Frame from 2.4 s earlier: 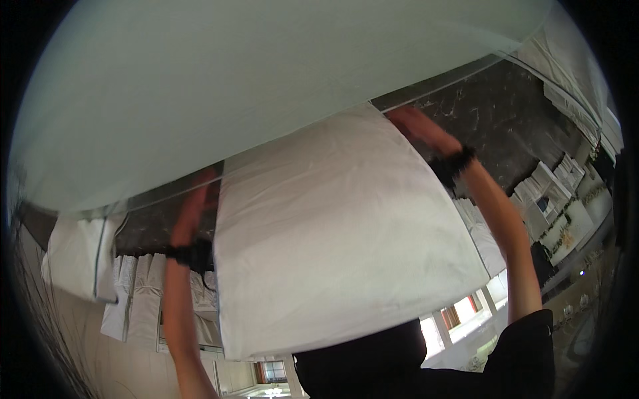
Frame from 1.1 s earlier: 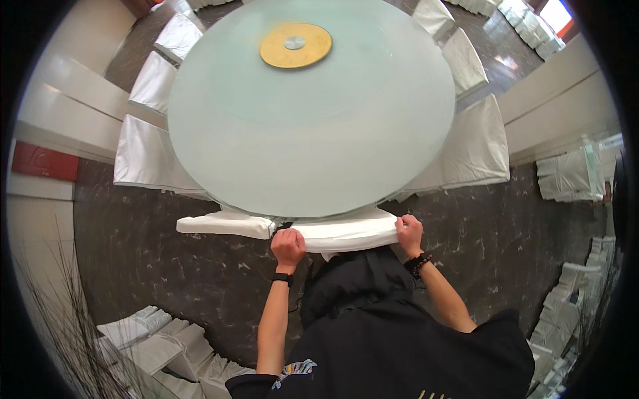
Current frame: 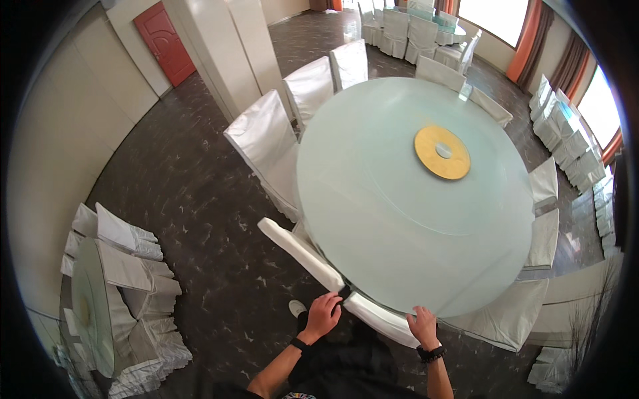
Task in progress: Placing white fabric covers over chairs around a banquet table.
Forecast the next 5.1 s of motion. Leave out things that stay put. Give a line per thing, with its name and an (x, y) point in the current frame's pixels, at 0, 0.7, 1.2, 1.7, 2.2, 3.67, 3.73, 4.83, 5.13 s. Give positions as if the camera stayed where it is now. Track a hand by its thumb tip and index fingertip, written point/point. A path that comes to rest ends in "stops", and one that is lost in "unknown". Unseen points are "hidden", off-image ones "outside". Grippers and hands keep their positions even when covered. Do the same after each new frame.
banquet chair with white cover: (300, 254) (292, 249) (304, 256) (305, 257) (277, 258) (272, 262) stops
left hand: (340, 305)/(340, 296) (229, 297)/(229, 293) (253, 243)/(256, 226) (289, 244)/(293, 243) (265, 248)/(271, 247) (253, 253)/(257, 244) (253, 253)/(259, 243) (250, 224)/(250, 223) (253, 231)/(254, 227)
right hand: (408, 314)/(415, 309) (309, 266)/(315, 256) (325, 281)/(333, 276) (331, 281)/(334, 278) (296, 293)/(301, 291) (275, 291)/(285, 289) (274, 290)/(287, 288) (299, 304)/(305, 309) (295, 306)/(305, 307)

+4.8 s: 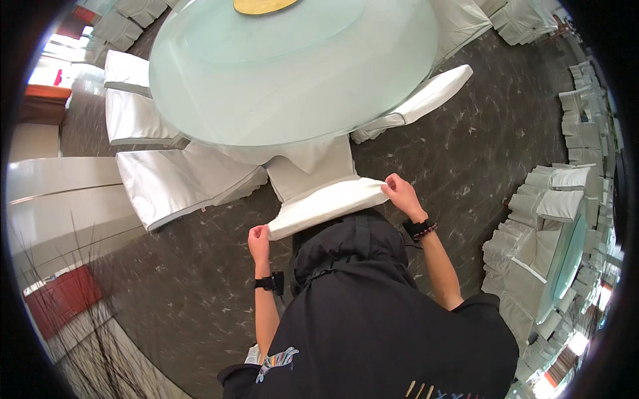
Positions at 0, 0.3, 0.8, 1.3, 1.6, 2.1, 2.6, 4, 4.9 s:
banquet chair with white cover: (326, 203) (327, 205) (327, 204) (333, 219) (342, 235) (344, 249) (340, 243) (341, 262) (345, 244)
left hand: (263, 221)/(262, 222) (275, 219)/(268, 218) (280, 222)/(279, 219) (290, 220)/(293, 226) (293, 212)/(297, 223) (292, 211)/(295, 219) (283, 210)/(293, 212) (278, 228)/(276, 224) (296, 205)/(298, 212)
right hand: (382, 183)/(387, 179) (383, 188)/(385, 179) (372, 191)/(372, 189) (366, 195)/(374, 193) (358, 189)/(373, 193) (349, 187)/(354, 192) (360, 178)/(360, 184) (364, 182)/(365, 181) (354, 187)/(365, 187)

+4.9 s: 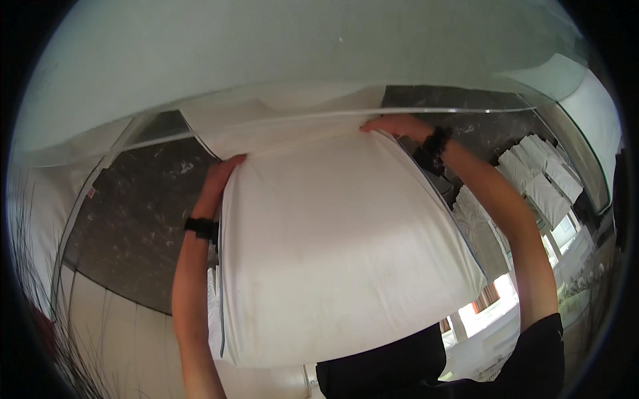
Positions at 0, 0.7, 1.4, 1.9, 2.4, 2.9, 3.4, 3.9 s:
banquet chair with white cover: (339, 244) (331, 232) (365, 290) (340, 225) (354, 198) (376, 176) (367, 130) (334, 153)
left hand: (243, 154)/(247, 158) (215, 170)/(235, 170) (285, 330)/(264, 327) (260, 256)/(255, 255) (260, 235)/(256, 231) (272, 221)/(268, 216) (242, 195)/(240, 180) (229, 272)/(151, 261)
right hand: (362, 128)/(374, 123) (387, 124)/(381, 128) (432, 283)/(452, 267) (433, 213)/(436, 203) (456, 190)/(455, 176) (474, 154)/(477, 135) (476, 102)/(477, 78) (459, 180)/(478, 92)

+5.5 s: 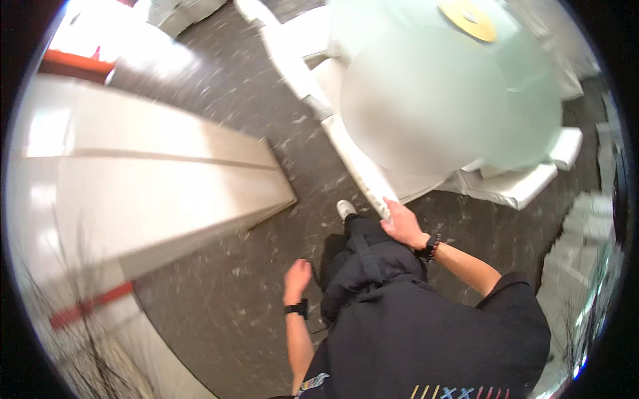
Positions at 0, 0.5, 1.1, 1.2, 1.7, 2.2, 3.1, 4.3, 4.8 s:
banquet chair with white cover: (361, 167) (359, 171) (366, 179) (367, 181) (365, 176) (368, 180) (369, 178) (370, 187) (370, 186)
left hand: (305, 260)/(304, 260) (326, 113)/(321, 104) (348, 119)/(348, 125) (348, 120)/(348, 125) (347, 118)/(348, 112) (334, 120)/(331, 119) (344, 128)/(343, 127) (345, 121)/(347, 123) (345, 119)/(346, 122)
right hand: (385, 219)/(386, 195) (383, 223)/(390, 207) (388, 228)/(395, 218) (388, 228)/(396, 219) (387, 224)/(399, 214) (403, 237)/(406, 241) (408, 225)/(408, 226) outside/(156, 340) unknown

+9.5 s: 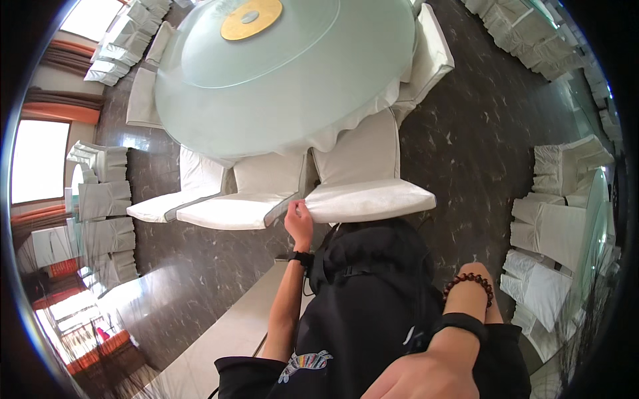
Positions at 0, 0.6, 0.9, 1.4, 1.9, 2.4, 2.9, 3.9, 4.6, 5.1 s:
banquet chair with white cover: (367, 200) (365, 199) (361, 200) (363, 207) (354, 236) (363, 262) (363, 261) (374, 191) (363, 195) (360, 192)
left hand: (300, 200)/(302, 198) (301, 199)/(302, 197) (295, 203)/(298, 205) (309, 211)/(303, 215) (306, 208)/(304, 218) (317, 211)/(313, 212) (319, 202)/(319, 208) (356, 182)/(346, 184) (326, 216)/(328, 210) (325, 209)/(326, 207)
right hand: outside (425, 187)/(432, 179) (424, 189)/(424, 188) (414, 198)/(415, 197) (390, 195)/(397, 206) (390, 189)/(395, 198) (391, 193)/(395, 201) (421, 168)/(420, 171) (421, 183)/(422, 186) (422, 177)/(424, 182)

